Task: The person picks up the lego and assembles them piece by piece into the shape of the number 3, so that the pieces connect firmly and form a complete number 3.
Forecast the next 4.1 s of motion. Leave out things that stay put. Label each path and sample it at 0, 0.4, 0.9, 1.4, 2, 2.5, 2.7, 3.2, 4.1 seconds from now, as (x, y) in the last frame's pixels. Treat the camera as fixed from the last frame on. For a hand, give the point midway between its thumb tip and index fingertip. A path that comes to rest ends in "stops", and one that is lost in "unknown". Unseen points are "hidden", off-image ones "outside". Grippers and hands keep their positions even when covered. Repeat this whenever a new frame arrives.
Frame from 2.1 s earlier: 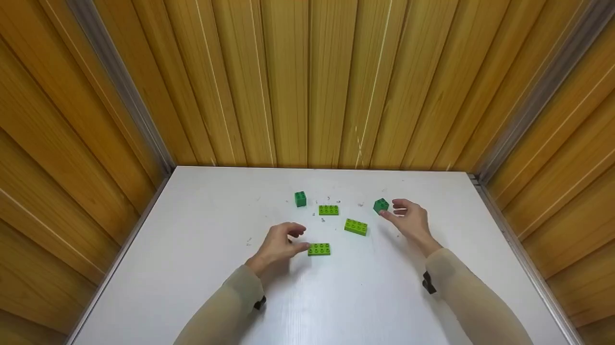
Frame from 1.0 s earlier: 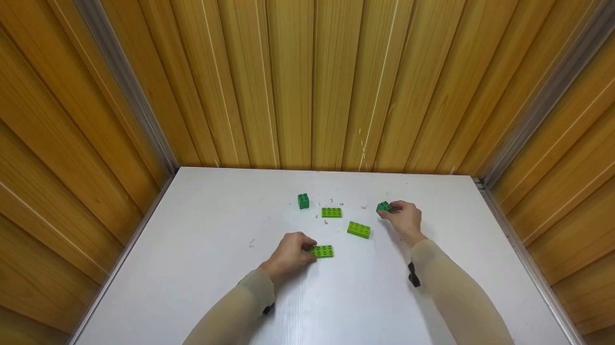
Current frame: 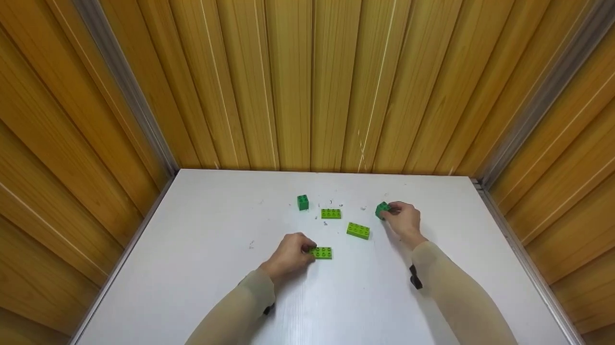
dark green square lego brick: (381, 210) (374, 209) (368, 214) (363, 217) (350, 227) (337, 240) (334, 244) (328, 246) (328, 247)
left hand: (321, 256) (321, 256) (320, 257) (320, 256) (320, 256) (321, 256) (321, 255) (327, 248) (331, 248)
right hand: (391, 211) (382, 211) (377, 215) (371, 218) (358, 229) (345, 241) (341, 245) (336, 246) (334, 249)

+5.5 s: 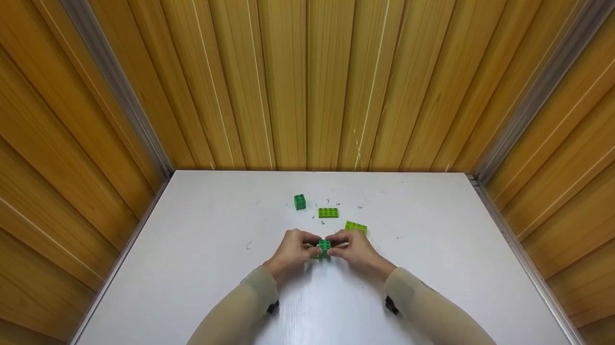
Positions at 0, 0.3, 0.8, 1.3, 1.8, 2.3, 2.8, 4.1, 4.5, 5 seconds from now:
lime green rectangular lego brick: (356, 227) (356, 227) (356, 227) (356, 227) (356, 227) (356, 229) (355, 230) (351, 228) (344, 229) (333, 233)
right hand: (331, 248) (332, 249) (340, 242) (352, 237) (362, 231) (363, 233) (364, 233) (360, 230) (354, 231) (344, 234)

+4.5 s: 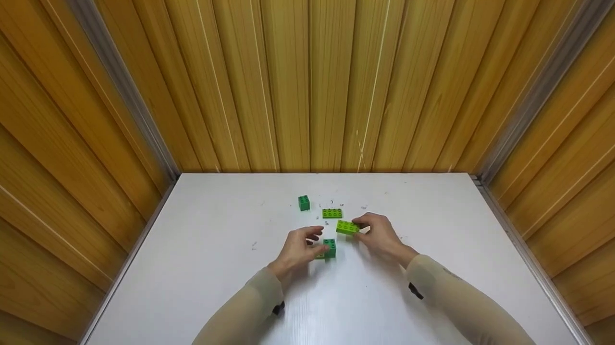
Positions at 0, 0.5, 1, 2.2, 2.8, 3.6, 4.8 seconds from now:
lime green rectangular lego brick: (348, 228) (336, 231) (329, 235) (325, 239) stops
right hand: (358, 231) (348, 234) (339, 238) (337, 243) (336, 245) stops

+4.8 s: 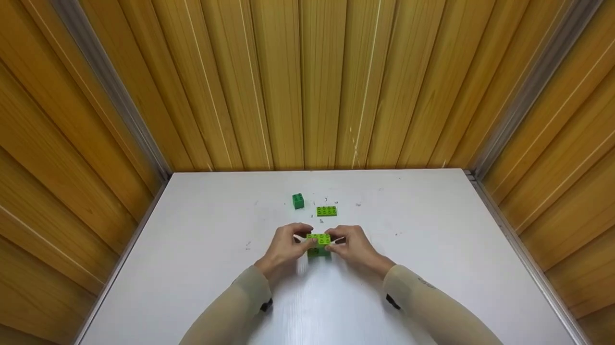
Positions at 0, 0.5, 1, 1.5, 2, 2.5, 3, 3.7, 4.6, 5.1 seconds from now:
dark green square lego brick: (298, 201) (298, 201) (298, 201) (298, 201) (298, 201) (298, 200) (299, 202) (300, 205) (313, 209) (318, 216)
left hand: (320, 238) (309, 224) (304, 214) (299, 204) (300, 201) (301, 202) (301, 204) (304, 206) (317, 211) (322, 217)
right hand: (328, 245) (328, 244) (328, 245) (328, 246) (327, 246) (327, 245) (328, 246) (327, 246) (329, 243) (330, 227)

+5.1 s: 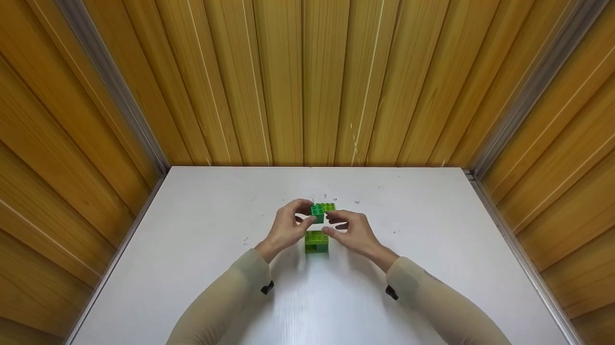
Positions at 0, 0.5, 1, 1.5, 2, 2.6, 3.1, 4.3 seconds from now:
dark green square lego brick: (317, 213) (321, 218) (323, 224) (323, 227) stops
left hand: (321, 214) (324, 219) (327, 227) stops
right hand: (328, 223) (328, 222) (330, 229) (329, 233) (330, 233) (330, 234) (330, 234) (343, 224)

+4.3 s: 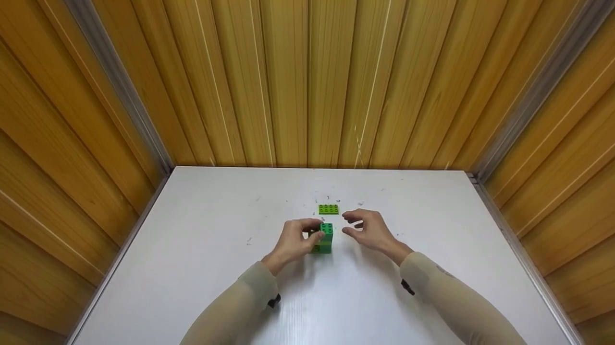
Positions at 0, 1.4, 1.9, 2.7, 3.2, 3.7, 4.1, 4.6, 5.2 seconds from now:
lime green flat lego plate: (329, 209) (329, 209) (329, 208) (330, 209) (331, 208) (331, 205) (327, 206) (321, 217) (321, 223)
left hand: (330, 231) (330, 232) (330, 232) (329, 232) (329, 230) (326, 224) (321, 218) (322, 218) (322, 225)
right hand: (347, 226) (342, 211) (338, 213) (340, 214) (340, 213) (341, 210) (337, 211) (332, 221) (332, 226)

